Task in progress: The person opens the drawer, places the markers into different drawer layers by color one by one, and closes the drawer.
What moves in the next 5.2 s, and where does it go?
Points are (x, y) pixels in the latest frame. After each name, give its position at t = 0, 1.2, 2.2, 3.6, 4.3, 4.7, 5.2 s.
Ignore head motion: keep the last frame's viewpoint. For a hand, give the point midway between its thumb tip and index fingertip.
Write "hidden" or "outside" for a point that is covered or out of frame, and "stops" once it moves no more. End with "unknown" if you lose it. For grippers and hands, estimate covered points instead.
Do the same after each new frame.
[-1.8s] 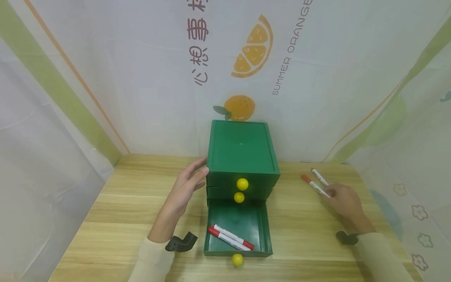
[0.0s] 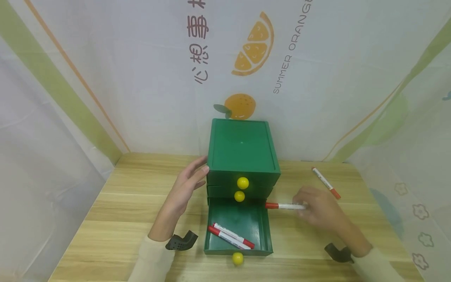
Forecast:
white marker with red cap: (286, 206) (248, 214) (234, 219) (234, 230) stops
right hand: (294, 207) (256, 218) (239, 223) (250, 221) (279, 197) (300, 183) (319, 180)

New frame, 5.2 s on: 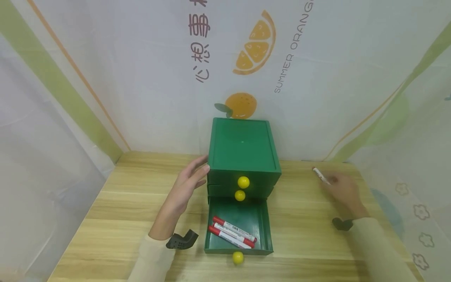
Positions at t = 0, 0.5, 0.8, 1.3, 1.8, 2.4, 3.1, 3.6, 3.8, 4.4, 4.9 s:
white marker with red cap: (325, 180) (326, 181) (326, 181) (325, 182) (325, 182) (323, 183) (318, 182) (315, 182) (314, 183) (312, 185) (310, 185)
right hand: (320, 180) (324, 185) (324, 185) (324, 186) (324, 187) (321, 187) (317, 187) (314, 187) (313, 188) stops

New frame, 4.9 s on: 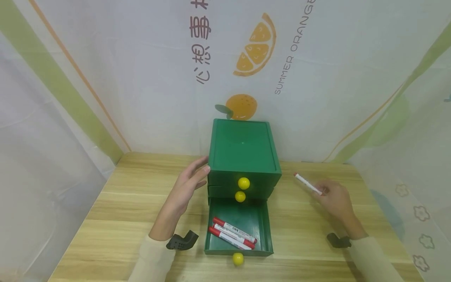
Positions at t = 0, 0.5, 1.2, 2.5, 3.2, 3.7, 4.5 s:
white marker with red cap: (310, 186) (307, 188) (297, 192) (290, 209) (263, 210) (248, 214) (242, 218)
right hand: (311, 191) (308, 194) (300, 198) (294, 214) (267, 214) (252, 219) (242, 221)

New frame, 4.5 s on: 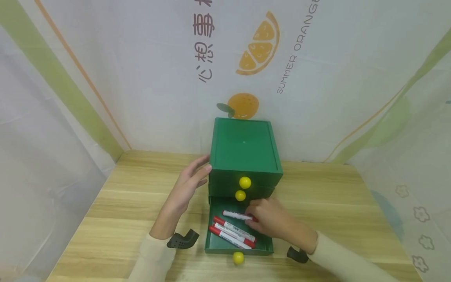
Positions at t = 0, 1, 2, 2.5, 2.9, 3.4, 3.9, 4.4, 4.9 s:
white marker with red cap: (235, 230) (235, 230) (235, 230) (235, 229) (233, 225) (235, 219) (236, 209) (235, 202) hidden
white marker with red cap: (242, 217) (239, 225) (240, 226) (240, 225) (239, 222) (239, 216) (240, 206) (242, 202) hidden
green drawer with yellow knob: (239, 229) (239, 229) (239, 229) (239, 228) (237, 223) (239, 218) (238, 211) (238, 207) (237, 203)
right hand: (243, 221) (242, 229) (271, 253) (270, 255) (267, 252) (267, 244) (266, 229) (265, 215) (263, 208)

